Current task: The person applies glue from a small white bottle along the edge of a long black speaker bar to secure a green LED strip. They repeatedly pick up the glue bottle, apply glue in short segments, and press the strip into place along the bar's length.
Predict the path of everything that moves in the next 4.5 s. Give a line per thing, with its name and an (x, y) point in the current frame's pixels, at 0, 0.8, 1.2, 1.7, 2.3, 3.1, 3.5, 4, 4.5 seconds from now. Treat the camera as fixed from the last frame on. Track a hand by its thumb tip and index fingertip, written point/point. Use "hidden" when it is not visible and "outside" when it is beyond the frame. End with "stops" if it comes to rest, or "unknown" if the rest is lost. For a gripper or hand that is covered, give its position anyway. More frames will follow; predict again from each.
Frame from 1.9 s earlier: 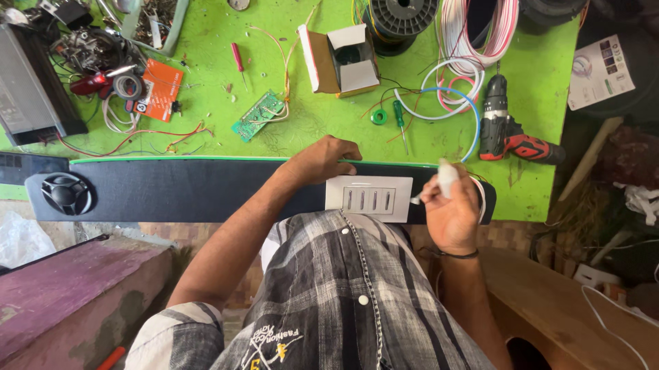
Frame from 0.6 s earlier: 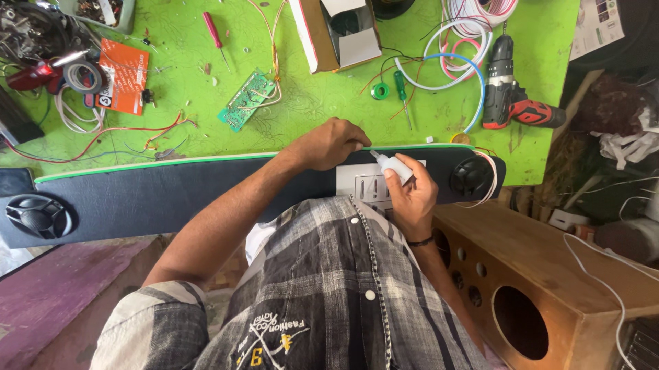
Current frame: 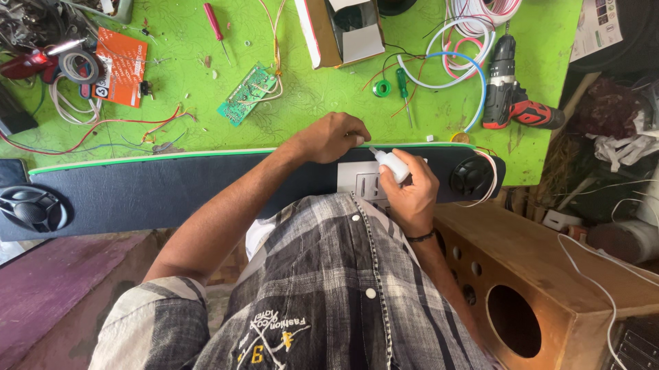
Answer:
small white glue bottle: (393, 165) (402, 164) (396, 165) (394, 164) (387, 165) (405, 164) (521, 127) (439, 92) (427, 97)
green LED strip: (255, 150) (254, 150) (254, 150) (255, 150) (255, 150) (255, 150) (259, 147) (280, 154) (295, 149)
left hand: (359, 140)/(365, 139) (359, 145)/(361, 140) (360, 143)/(362, 139) (355, 139)/(362, 135) (356, 140)/(363, 134) (351, 145)/(360, 143) (352, 148)/(361, 142) (360, 155)/(362, 151) (357, 153)/(359, 147)
right hand: (384, 168)/(395, 151) (394, 164)/(402, 152) (387, 166)/(396, 152) (384, 166)/(394, 153) (374, 166)/(387, 149) (403, 166)/(405, 155) (522, 140)/(520, 118) (443, 102)/(446, 87) (433, 106)/(437, 90)

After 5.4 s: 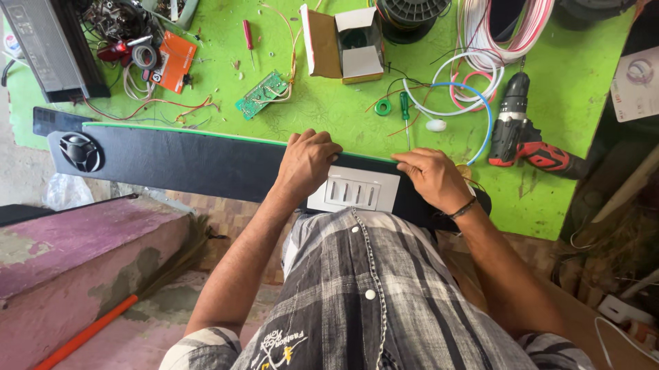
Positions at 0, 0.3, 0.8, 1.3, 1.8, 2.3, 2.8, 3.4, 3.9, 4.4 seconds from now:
left hand: (334, 156)/(340, 152) (334, 158)/(338, 154) (334, 159)/(340, 153) (334, 158)/(338, 147) (336, 162)/(341, 154) (341, 161)/(349, 154) (335, 166)/(360, 155) (333, 163)/(360, 154) (335, 163)/(359, 152) (336, 159)/(344, 124)
right hand: (399, 168)/(397, 157) (415, 173)/(409, 164) (385, 170)/(378, 155) (383, 169)/(380, 159) (385, 170)/(385, 161) (387, 170)/(387, 162) (385, 172)/(376, 157) (377, 168)/(371, 156) (373, 170)/(367, 149) (380, 163)/(363, 152)

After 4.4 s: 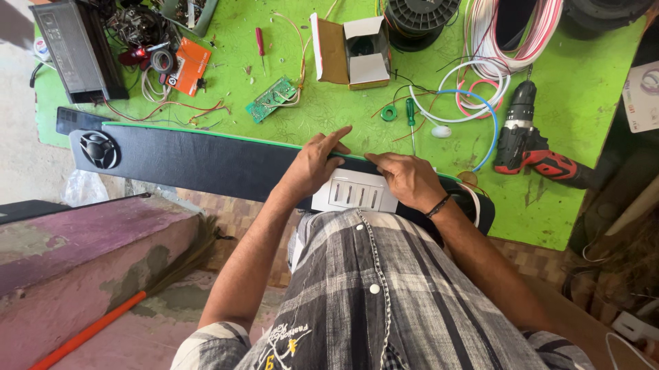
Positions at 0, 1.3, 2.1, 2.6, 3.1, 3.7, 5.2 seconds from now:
left hand: (340, 162)/(349, 129) (362, 166)/(375, 158) (370, 204)/(382, 157) (366, 198)/(382, 163) (371, 190)/(385, 159) (369, 191)/(386, 160) (401, 165)/(402, 159)
right hand: (384, 168)/(367, 156) (401, 175)/(397, 164) (400, 174)/(398, 164) (452, 185)/(450, 179) (472, 185)/(464, 175) (402, 177)/(402, 165) (426, 145)/(436, 106)

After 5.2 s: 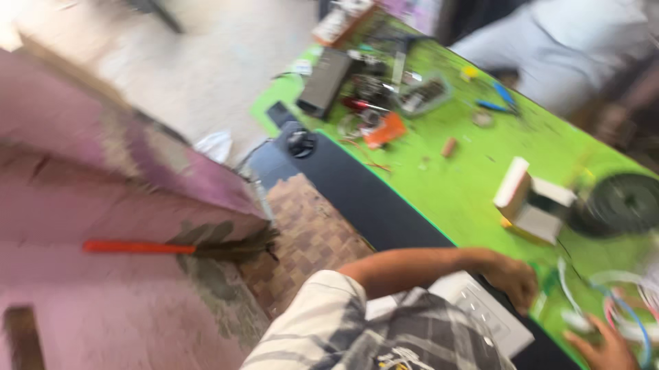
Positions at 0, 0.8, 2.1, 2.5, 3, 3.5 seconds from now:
small white glue bottle: (577, 322) outside (542, 345) stops
left hand: (527, 322)/(527, 316) (511, 305)/(512, 308) stops
right hand: (552, 320)/(580, 293) outside/(562, 367) (534, 348)/(547, 339) (534, 346)/(549, 339) stops

